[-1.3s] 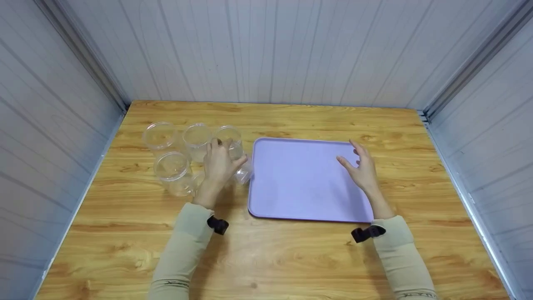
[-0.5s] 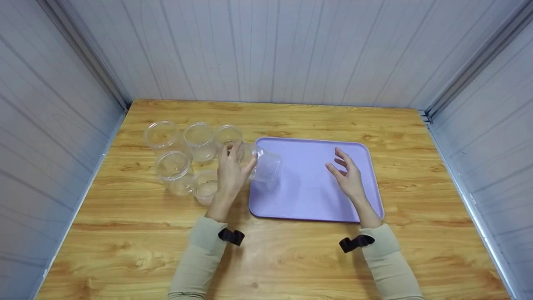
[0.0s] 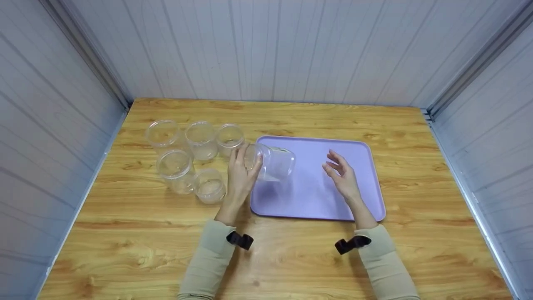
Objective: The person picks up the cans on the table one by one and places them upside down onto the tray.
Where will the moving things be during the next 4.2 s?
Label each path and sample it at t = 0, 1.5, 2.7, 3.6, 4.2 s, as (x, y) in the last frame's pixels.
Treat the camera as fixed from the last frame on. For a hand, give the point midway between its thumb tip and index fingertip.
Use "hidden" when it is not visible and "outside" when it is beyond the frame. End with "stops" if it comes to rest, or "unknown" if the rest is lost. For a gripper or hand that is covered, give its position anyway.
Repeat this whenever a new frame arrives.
clear plastic jar with a label: (272, 163) (295, 172) (299, 169) (320, 161) (332, 158)
left hand: (252, 148) (270, 157) (265, 157) (248, 159) (240, 163)
right hand: (323, 156) (309, 162) (313, 159) (328, 149) (336, 145)

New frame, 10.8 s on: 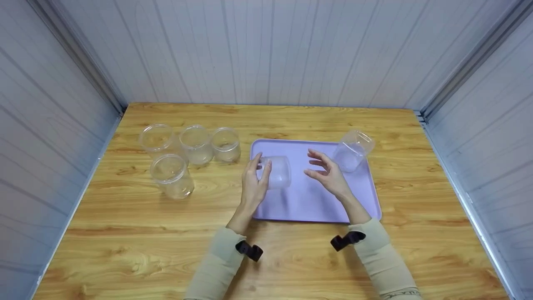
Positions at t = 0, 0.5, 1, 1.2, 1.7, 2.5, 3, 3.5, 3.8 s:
short clear plastic jar: (274, 172) (282, 174) (287, 175) (288, 175) (289, 176) (290, 171) (299, 164) (303, 161) (305, 159)
left hand: (262, 156) (270, 158) (275, 159) (276, 160) (278, 161) (271, 156) (264, 153) (256, 149) (252, 145)
right hand: (305, 159) (300, 164) (295, 167) (295, 168) (294, 170) (297, 163) (300, 156) (300, 153) (300, 151)

